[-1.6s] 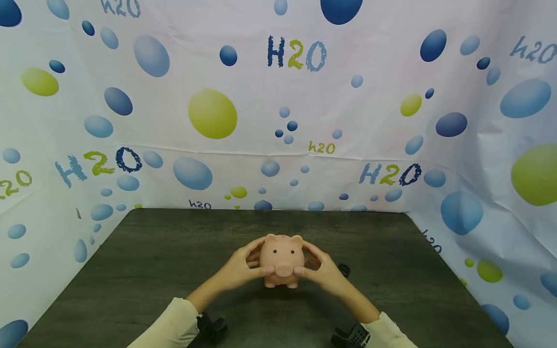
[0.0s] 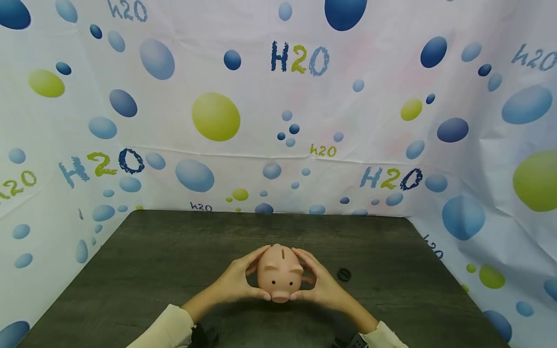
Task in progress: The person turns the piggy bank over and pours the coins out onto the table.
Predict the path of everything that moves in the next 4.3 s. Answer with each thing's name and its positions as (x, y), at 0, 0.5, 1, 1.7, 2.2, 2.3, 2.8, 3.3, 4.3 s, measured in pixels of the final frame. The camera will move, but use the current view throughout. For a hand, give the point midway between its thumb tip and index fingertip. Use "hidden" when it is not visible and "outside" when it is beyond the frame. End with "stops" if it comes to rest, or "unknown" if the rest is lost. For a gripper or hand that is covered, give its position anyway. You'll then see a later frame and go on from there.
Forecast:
pink piggy bank: (280, 273) (282, 266) (281, 268) (280, 274) (278, 245) (275, 258) (276, 262) (277, 270) (279, 249)
left hand: (270, 269) (270, 258) (269, 259) (270, 265) (263, 243) (262, 256) (263, 255) (266, 260) (266, 240)
right hand: (291, 270) (295, 261) (293, 261) (291, 266) (292, 245) (289, 257) (289, 256) (288, 264) (291, 244)

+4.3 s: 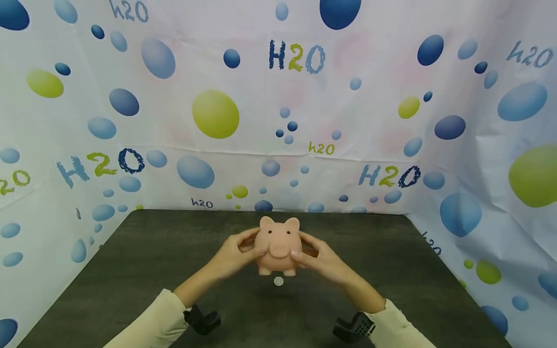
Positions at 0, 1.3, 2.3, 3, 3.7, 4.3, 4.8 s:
pink piggy bank: (278, 246) (277, 257) (278, 245) (276, 257) (276, 272) (276, 246) (277, 257)
left hand: (265, 238) (264, 249) (266, 239) (264, 251) (266, 262) (263, 241) (263, 256)
right hand: (289, 242) (289, 252) (290, 242) (291, 254) (286, 263) (288, 242) (290, 257)

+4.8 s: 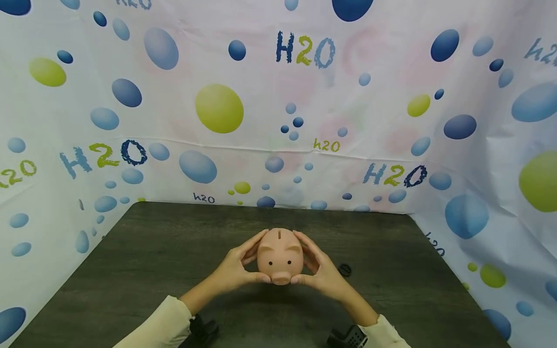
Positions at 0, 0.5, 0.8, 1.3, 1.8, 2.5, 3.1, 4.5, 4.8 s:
pink piggy bank: (280, 255) (282, 258) (280, 270) (282, 246) (281, 254) (282, 247) (278, 265) (279, 255) (279, 260)
left hand: (266, 254) (270, 248) (271, 259) (271, 239) (268, 250) (269, 239) (269, 252) stops
right hand: (293, 256) (294, 250) (292, 260) (294, 241) (296, 254) (295, 245) (290, 257) (293, 251) (292, 255)

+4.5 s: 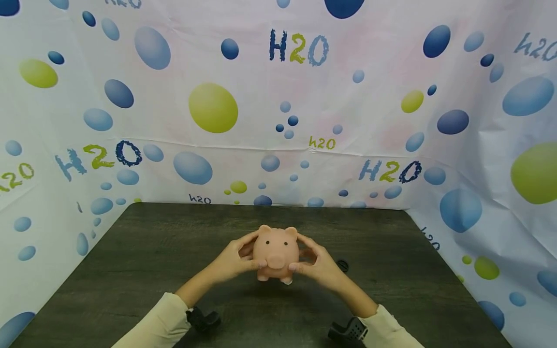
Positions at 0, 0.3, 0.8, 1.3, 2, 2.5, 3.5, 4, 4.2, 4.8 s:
pink piggy bank: (276, 253) (276, 258) (275, 266) (278, 255) (278, 247) (276, 265) (278, 255) (276, 249) (276, 257) (276, 256)
right hand: (290, 249) (288, 253) (286, 259) (292, 254) (293, 244) (287, 260) (292, 255) (288, 247) stops

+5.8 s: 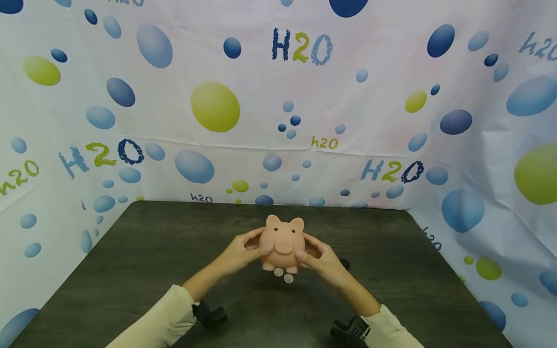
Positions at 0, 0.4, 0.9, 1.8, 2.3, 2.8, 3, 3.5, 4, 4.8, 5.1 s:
pink piggy bank: (282, 244) (280, 262) (278, 269) (280, 250) (278, 256) (277, 272) (278, 266) (281, 261) (282, 260) (279, 272) (279, 265)
left hand: (269, 237) (271, 252) (272, 259) (269, 246) (267, 248) (268, 261) (269, 256) (268, 258) (269, 254) (270, 260) (270, 253)
right hand: (296, 242) (292, 254) (288, 262) (294, 250) (291, 250) (287, 263) (288, 257) (296, 261) (296, 257) (291, 265) (291, 259)

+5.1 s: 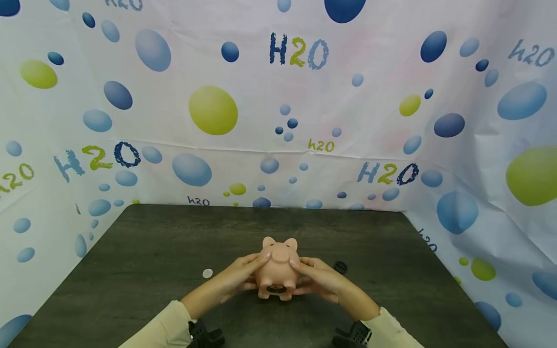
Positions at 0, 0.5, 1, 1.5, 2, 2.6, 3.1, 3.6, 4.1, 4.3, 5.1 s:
pink piggy bank: (277, 268) (279, 242) (281, 254) (276, 252) (273, 269) (277, 239) (275, 251) (276, 252) (271, 264) (272, 266) (277, 255)
left hand: (267, 255) (263, 241) (268, 250) (263, 245) (265, 261) (265, 236) (261, 249) (263, 245) (262, 255) stops
right hand: (289, 262) (294, 244) (295, 253) (288, 248) (284, 259) (290, 237) (289, 251) (290, 246) (284, 254) (282, 258) (291, 254)

